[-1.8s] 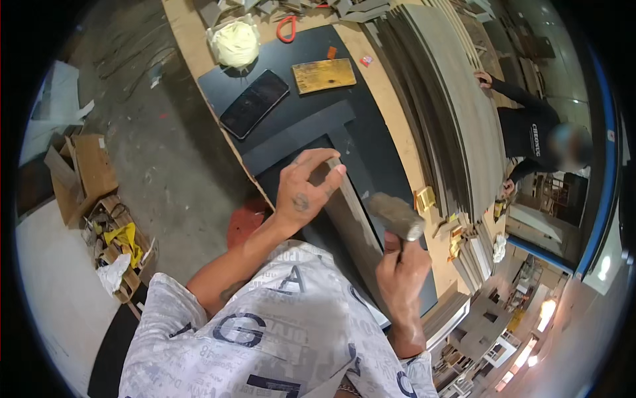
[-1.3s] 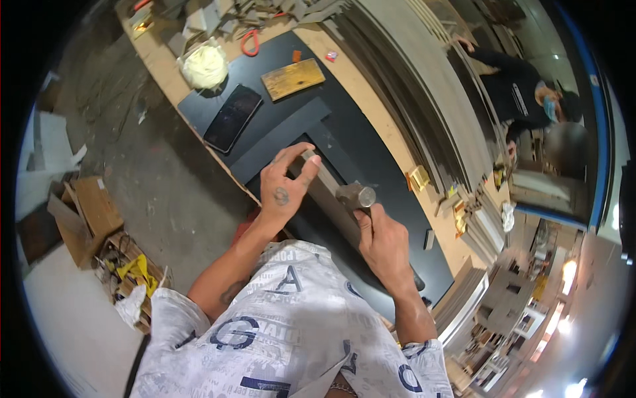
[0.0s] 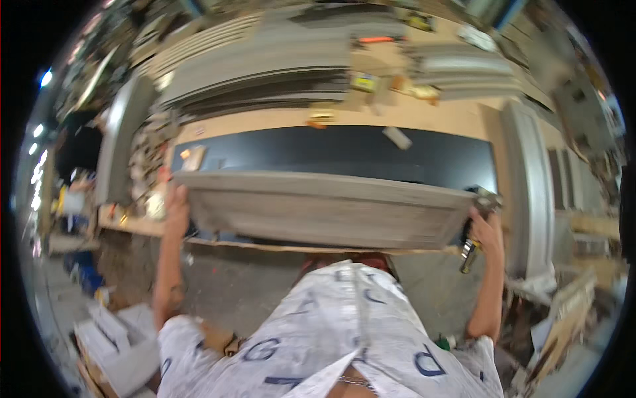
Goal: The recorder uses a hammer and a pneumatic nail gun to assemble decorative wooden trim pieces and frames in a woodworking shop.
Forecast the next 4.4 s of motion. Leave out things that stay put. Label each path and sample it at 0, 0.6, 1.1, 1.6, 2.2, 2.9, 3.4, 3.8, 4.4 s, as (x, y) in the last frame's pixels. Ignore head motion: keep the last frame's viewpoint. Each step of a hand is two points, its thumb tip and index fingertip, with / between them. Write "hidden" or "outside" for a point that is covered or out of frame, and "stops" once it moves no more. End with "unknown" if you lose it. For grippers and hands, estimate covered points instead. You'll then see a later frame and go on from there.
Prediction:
hammer with yellow and black handle: (486, 207) (501, 204) (239, 170) (203, 185) (212, 182) (239, 189) (287, 189) (418, 211) (313, 191)
grey framed wooden door panel: (323, 209) (301, 206) (258, 205) (241, 212) (230, 208) (237, 207) (249, 205) (324, 204) (298, 206)
left hand: (183, 191)/(182, 181) (212, 193)/(200, 193) (226, 192)/(204, 193) (229, 193)/(205, 193) (205, 199)/(204, 192) (201, 192)/(204, 188) (206, 194)/(200, 184) (304, 217)/(320, 199) (261, 214)/(269, 199)
right hand: (472, 205)/(475, 216) (486, 205)/(490, 204) (242, 175)/(242, 167) (206, 193)/(211, 188) (214, 194)/(219, 190) (242, 199)/(246, 193) (286, 197)/(297, 193) (408, 213)/(411, 218) (315, 203)/(327, 195)

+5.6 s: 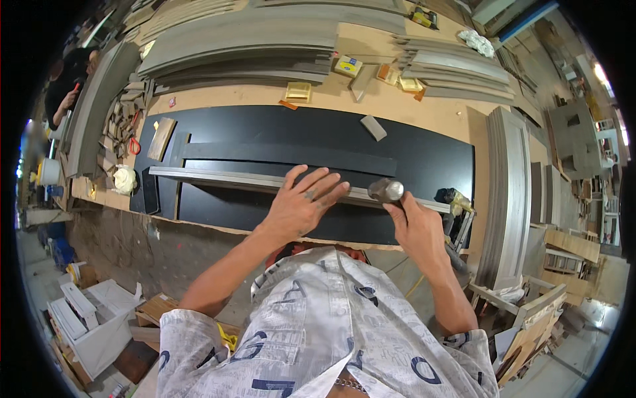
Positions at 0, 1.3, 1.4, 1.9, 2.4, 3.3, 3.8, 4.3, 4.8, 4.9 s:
hammer with yellow and black handle: (393, 199) (454, 207) (464, 205) (439, 212) (426, 193) stops
grey framed wooden door panel: (288, 186) (352, 197) (350, 199) (365, 195) (385, 196) (289, 184) (265, 166) (286, 190) (332, 203) (331, 201)
left hand: (328, 203)/(344, 186) (411, 215)/(432, 202) (409, 214)/(431, 203) (403, 208)/(428, 199) (408, 210)/(431, 193) (163, 172)/(169, 167) (137, 151)/(144, 170) (124, 169)/(127, 153) (141, 155)/(145, 149) (139, 156)/(143, 149)
right hand: (389, 204)/(402, 206) (455, 215)/(460, 221) (464, 212)/(469, 220) (438, 219)/(437, 223) (417, 221)/(431, 206) (428, 206)/(434, 196) (448, 210)/(439, 211) (472, 251)/(475, 233) (466, 299)/(457, 268) (460, 304)/(452, 272)

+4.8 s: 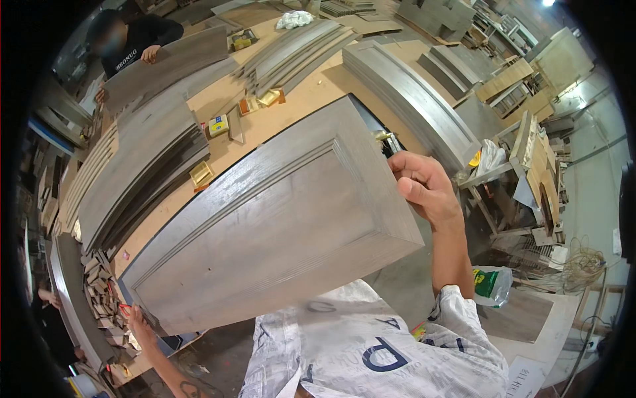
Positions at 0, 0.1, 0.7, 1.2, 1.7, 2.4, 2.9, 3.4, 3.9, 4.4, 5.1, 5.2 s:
hammer with yellow and black handle: (343, 156) (343, 156) (343, 156) (343, 156) (343, 156) (343, 156) (343, 156) (341, 153) (371, 158) (365, 167) (361, 158) (357, 147)
grey framed wooden door panel: (278, 224) (277, 223) (281, 234) (282, 245) (229, 275) (265, 267) (269, 246) (271, 234) (273, 232) (272, 235) (274, 233) (277, 232)
left hand: (133, 310)/(133, 305) (133, 312)/(132, 306) (139, 308)/(140, 306) (149, 316)/(152, 315) (132, 335)/(120, 319) (168, 327)/(167, 321) (156, 315)/(160, 322) (299, 229)/(323, 197) (315, 218)/(334, 187) (320, 222)/(333, 187) (318, 217)/(334, 186) (324, 216)/(341, 184)
right hand: (403, 185)/(382, 176) (401, 192)/(381, 181) (407, 209)/(386, 194) (407, 218)/(388, 200) (419, 171)/(421, 162) (376, 194)/(372, 181) (354, 168)/(360, 185) (342, 163)/(348, 154) (376, 167)/(385, 163) (372, 174)/(385, 171) (366, 169)/(377, 167) (360, 159)/(368, 160)

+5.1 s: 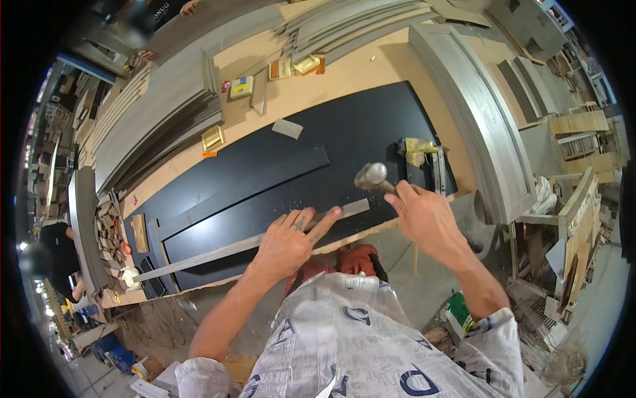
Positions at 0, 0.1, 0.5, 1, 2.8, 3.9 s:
hammer with yellow and black handle: (386, 185) (391, 164) (387, 174) stops
grey framed wooden door panel: (253, 242) (258, 241) (241, 246) (281, 253) (481, 142) (488, 112)
left hand: (312, 235)/(340, 208) (320, 235)/(350, 207) (293, 238)/(304, 221) (192, 296)/(184, 287) (449, 82)/(432, 73) (232, 218)/(239, 215)
right hand: (387, 200)/(403, 201) (389, 180)/(399, 183) (369, 181)/(372, 185) (382, 233)/(374, 215) (520, 212)/(522, 211) (513, 210)/(525, 212)

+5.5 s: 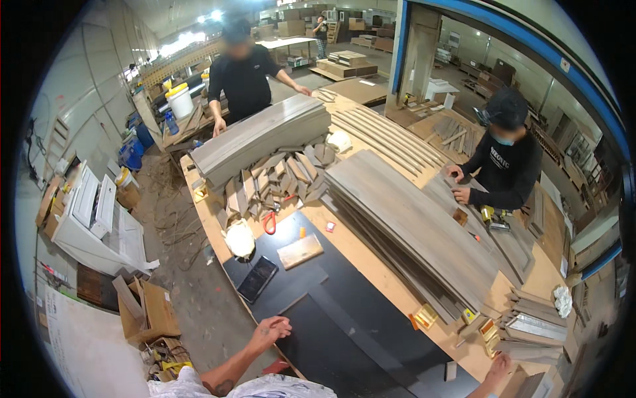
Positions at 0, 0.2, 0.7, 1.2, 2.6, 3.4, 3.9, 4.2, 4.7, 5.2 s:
short mitred wooden trim piece: hidden hidden hidden (238, 191) (404, 397) outside outside stops
left hand: (284, 324)/(287, 322) (272, 285)/(277, 284) (254, 190)/(251, 188) (244, 173)/(240, 173) outside/(405, 394) outside outside stops
right hand: (501, 357)/(502, 355) (500, 391)/(505, 376) outside outside outside outside outside stops

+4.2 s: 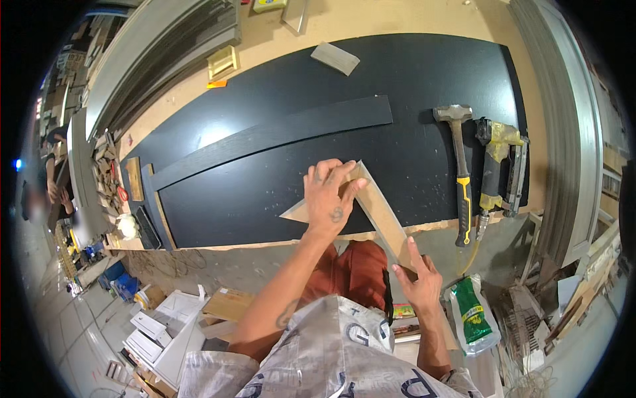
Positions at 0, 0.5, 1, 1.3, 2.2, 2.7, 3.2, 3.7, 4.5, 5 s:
yellow pneumatic nail gun: (501, 162) (501, 162) (501, 162) (501, 162) (495, 154) (506, 164) (427, 167) (423, 172) (422, 171) (430, 169)
long mitred wooden trim strip: (399, 244) (403, 248) (404, 247) (404, 246) (408, 259) (409, 259) (405, 262) stops
left hand: (365, 184)/(351, 165) (365, 184)/(353, 168) (359, 184)/(352, 166) (365, 186)/(353, 166) (355, 181)/(348, 163) (355, 181)/(351, 163) (360, 184)/(356, 167) (371, 190)/(367, 171) stops
right hand: (396, 269)/(412, 239) (399, 271)/(414, 241) (398, 271)/(412, 238) (399, 269)/(412, 238) (494, 150)/(515, 131) (500, 200)/(523, 160) (427, 173)/(461, 164) (428, 176)/(459, 170) (428, 176)/(456, 170) (436, 167)/(467, 155)

